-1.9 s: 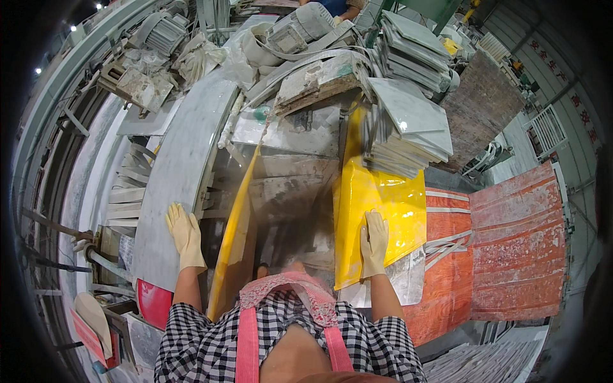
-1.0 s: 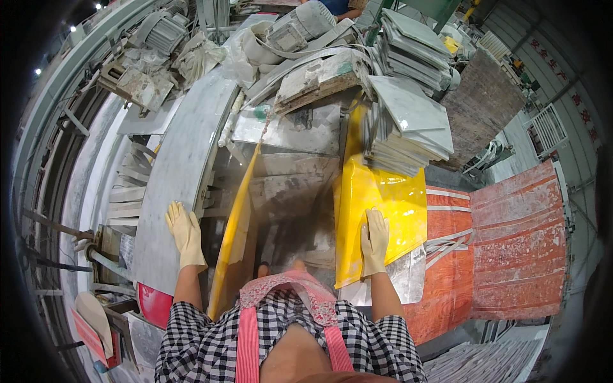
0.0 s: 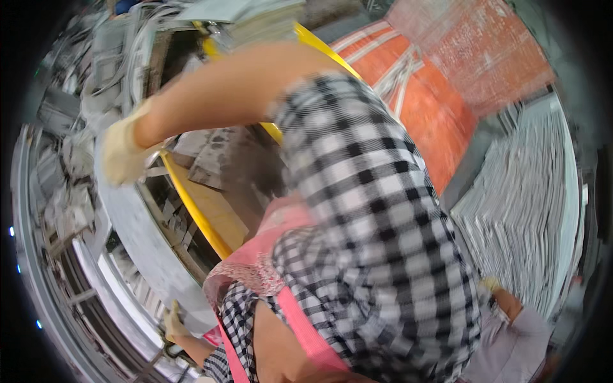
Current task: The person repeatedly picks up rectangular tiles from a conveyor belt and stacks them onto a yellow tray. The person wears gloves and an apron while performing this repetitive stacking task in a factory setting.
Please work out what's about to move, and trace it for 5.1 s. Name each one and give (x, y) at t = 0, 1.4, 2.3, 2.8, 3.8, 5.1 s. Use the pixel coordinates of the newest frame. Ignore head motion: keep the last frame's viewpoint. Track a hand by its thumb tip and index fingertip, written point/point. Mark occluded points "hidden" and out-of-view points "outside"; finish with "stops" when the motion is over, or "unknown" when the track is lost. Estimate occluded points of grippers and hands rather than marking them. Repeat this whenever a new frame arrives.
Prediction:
grey marble tile: (187, 304) (108, 243) outside outside outside outside
left hand: (176, 300)/(168, 301) (95, 281)/(100, 272) (181, 19)/(190, 19) (198, 18)/(202, 35) (230, 2)/(221, 8) (218, 9)/(220, 11)
right hand: (138, 176)/(140, 169) (248, 4)/outside (278, 3)/(281, 1) outside outside outside

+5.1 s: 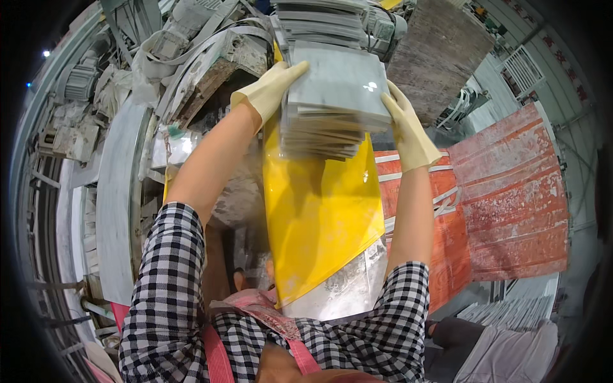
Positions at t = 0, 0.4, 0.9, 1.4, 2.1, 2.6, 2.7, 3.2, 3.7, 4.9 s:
grey marble tile: (117, 273) (117, 273) (117, 273) (117, 273) (117, 273) (117, 273) (117, 273) (137, 287) (133, 284) (313, 63)
left hand: (300, 72)/(303, 70) (307, 64)/(298, 64) (310, 64)/(295, 61) (313, 78)/(296, 75) (310, 77)/(305, 77) (207, 126)/(225, 112) (160, 173)/(168, 164) (116, 265)/(108, 262) (112, 273)/(108, 276) (264, 43)/(275, 47)
right hand: (385, 89)/(381, 81) (381, 73)/(381, 69) (383, 98)/(378, 71) (387, 90)/(385, 83) (398, 97)/(391, 86) (418, 104)/(423, 89) (396, 129)/(401, 107) (333, 96)/(341, 72) (331, 95)/(345, 77) (401, 79)/(398, 72)

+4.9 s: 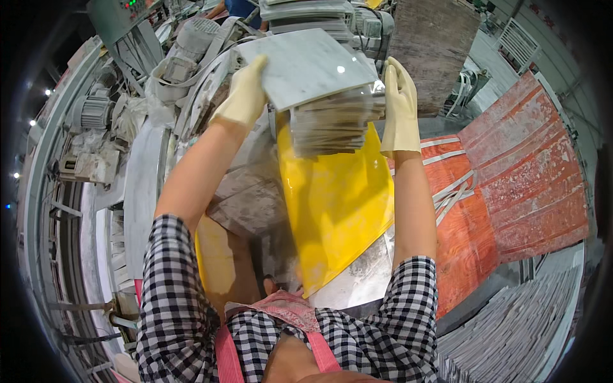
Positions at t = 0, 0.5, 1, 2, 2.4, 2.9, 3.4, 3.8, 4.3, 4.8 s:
grey marble tile: (306, 67) (328, 75) (334, 74) (342, 75) stops
left hand: (263, 57)/(274, 59) (294, 68)/(272, 83) (315, 76)/(290, 69) (224, 133)/(228, 115) (155, 246)/(142, 241) (163, 252)/(150, 246) (165, 252)/(154, 246) stops
right hand: (388, 68)/(386, 62) (374, 83)/(375, 78) (381, 90)/(383, 85) (415, 100)/(424, 89) (333, 197)/(337, 178) (328, 219)/(331, 200) stops

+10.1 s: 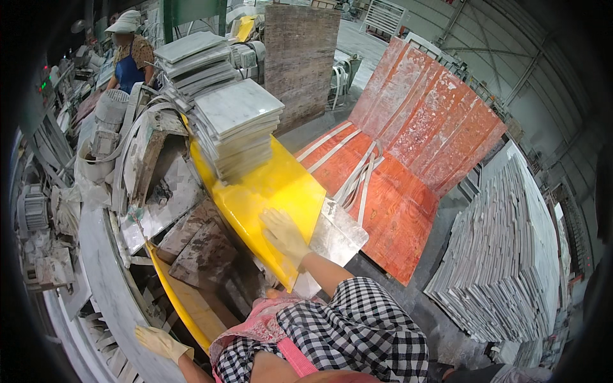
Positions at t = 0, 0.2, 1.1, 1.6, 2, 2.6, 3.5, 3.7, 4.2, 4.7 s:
grey marble tile: (157, 365) (157, 365) (157, 365) (157, 365) (157, 365) outside (111, 238) (170, 139) (238, 96) (237, 99)
left hand: (146, 328)/(136, 326) (146, 327)/(136, 326) (149, 328)/(138, 326) (153, 326)/(142, 326) (154, 322)/(143, 321) outside (78, 265)/(84, 260) (125, 152)/(134, 151) (207, 93)/(210, 103) (111, 231)/(116, 236)
right hand: (265, 232)/(263, 214) (266, 232)/(263, 215) (267, 231)/(264, 215) (273, 229)/(270, 213) (276, 223)/(271, 209) (276, 221)/(271, 207) (285, 170)/(282, 158) (295, 112)/(294, 101) (270, 92)/(268, 89) (276, 90)/(272, 88)

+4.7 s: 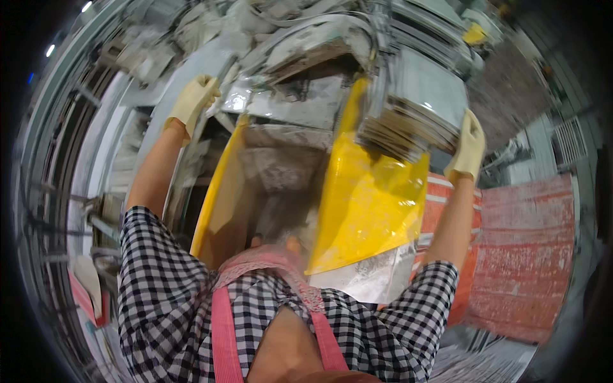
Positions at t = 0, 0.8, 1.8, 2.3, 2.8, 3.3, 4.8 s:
grey marble tile: (150, 178) (145, 178) (426, 74) (419, 79) (434, 83) stops
grey marble tile: (182, 110) (182, 110) (182, 110) (182, 110) (182, 110) (182, 110) (240, 124)
left hand: (215, 77)/(217, 84) (122, 176)/(123, 174) (370, 51)/(385, 40) (381, 10)/(363, 24) (152, 163)/(156, 164) (150, 166)/(155, 165) (155, 159)/(188, 157)
right hand: (470, 116)/(466, 110) (451, 136)/(460, 126) (490, 132)/(483, 120) (457, 104)/(458, 99) (483, 116)/(481, 111) (360, 194)/(365, 182) (230, 129)/(233, 120)

